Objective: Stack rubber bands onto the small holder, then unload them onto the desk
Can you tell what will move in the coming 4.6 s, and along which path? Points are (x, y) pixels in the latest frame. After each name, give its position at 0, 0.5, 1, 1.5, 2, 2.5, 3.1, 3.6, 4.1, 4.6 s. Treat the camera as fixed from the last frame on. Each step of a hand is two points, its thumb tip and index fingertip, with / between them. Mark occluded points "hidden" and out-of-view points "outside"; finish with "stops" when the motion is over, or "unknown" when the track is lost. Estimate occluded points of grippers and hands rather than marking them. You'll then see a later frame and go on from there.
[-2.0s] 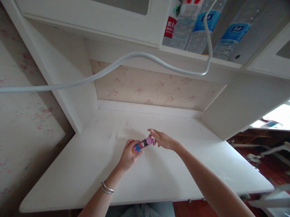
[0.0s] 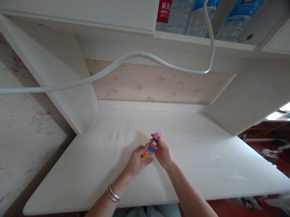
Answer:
small colorful rubber band bottle with yellow base: (151, 148) (166, 131) (177, 125) stops
pink bottle cap with loop: (158, 136) (171, 123) (179, 119) stops
left hand: (152, 159)/(151, 143) (152, 146)/(149, 139) (149, 145)/(149, 148) (149, 145)/(149, 148) (148, 151)/(151, 151) (148, 149)/(151, 149) (150, 149)/(150, 153) (151, 151)/(153, 152) (151, 152)/(152, 152) (150, 154)/(151, 154)
right hand: (160, 136)/(153, 136) (163, 133)/(165, 128) (173, 125)/(176, 122) unknown

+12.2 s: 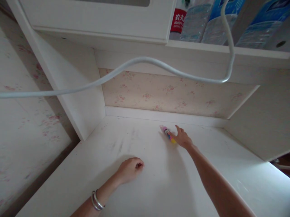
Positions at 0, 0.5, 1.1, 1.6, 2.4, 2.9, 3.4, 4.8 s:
small colorful rubber band bottle with yellow base: (170, 136) (144, 158) (143, 165) (142, 161) (150, 152) stops
pink bottle cap with loop: (164, 129) (136, 145) hidden hidden (139, 156) (140, 155) (141, 155) (140, 157)
left hand: (142, 166)/(144, 168) (134, 145)/(133, 139) (134, 147)/(134, 155) (132, 147)/(133, 156) (136, 149)/(139, 153) (141, 153)/(141, 152) (144, 160)/(142, 151) (138, 150)/(138, 161)
right hand: (171, 133)/(177, 127) (144, 152)/(138, 154) (143, 166)/(136, 159) (141, 167)/(142, 151) (155, 149)/(154, 147) (157, 148)/(156, 147) stops

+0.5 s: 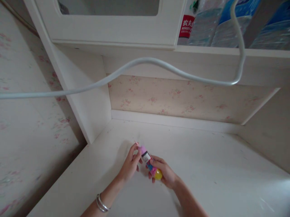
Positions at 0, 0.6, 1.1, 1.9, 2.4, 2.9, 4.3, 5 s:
small colorful rubber band bottle with yellow base: (151, 165) (150, 173) (148, 168) (157, 158) (158, 158) (160, 158) (160, 158) (161, 151)
pink bottle cap with loop: (142, 151) hidden hidden (145, 163) (147, 162) (147, 161) (147, 164) (141, 156)
left hand: (141, 151)/(139, 144) (140, 153)/(140, 161) (138, 153)/(139, 162) (143, 155)/(145, 160) (148, 160)/(148, 158) (151, 167)/(149, 157) (144, 157)/(145, 168) (143, 155)/(142, 151)
right hand: (151, 159)/(145, 160) (150, 174)/(143, 166) (148, 174)/(148, 157) (162, 156)/(161, 154) (164, 154)/(163, 154) (165, 154)/(164, 153) (164, 154)/(163, 154) (166, 147)/(166, 147)

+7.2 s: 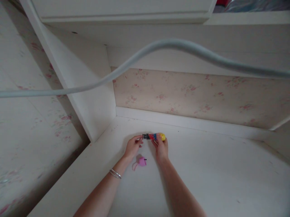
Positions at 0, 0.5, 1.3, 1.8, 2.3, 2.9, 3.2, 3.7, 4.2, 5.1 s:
left hand: (143, 138)/(144, 136) (143, 139)/(144, 140) (144, 139)/(144, 137) (143, 139)/(142, 139) (142, 141)/(142, 137) (143, 144)/(144, 138) (144, 146)/(146, 135) (143, 146)/(144, 138) (144, 148)/(147, 140) (143, 142)/(145, 138)

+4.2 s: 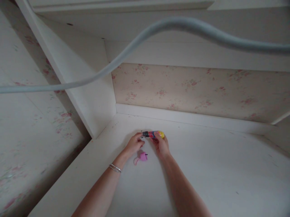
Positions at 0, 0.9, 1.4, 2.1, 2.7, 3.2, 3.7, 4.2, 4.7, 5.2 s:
left hand: (144, 143)/(147, 136) (143, 138)/(145, 134) (144, 144)/(146, 140) (143, 137)/(143, 139) (144, 137)/(144, 141) (143, 135)/(143, 138) (142, 135)/(141, 133) (146, 142)/(148, 136) (145, 143)/(148, 140) (142, 145)/(147, 136)

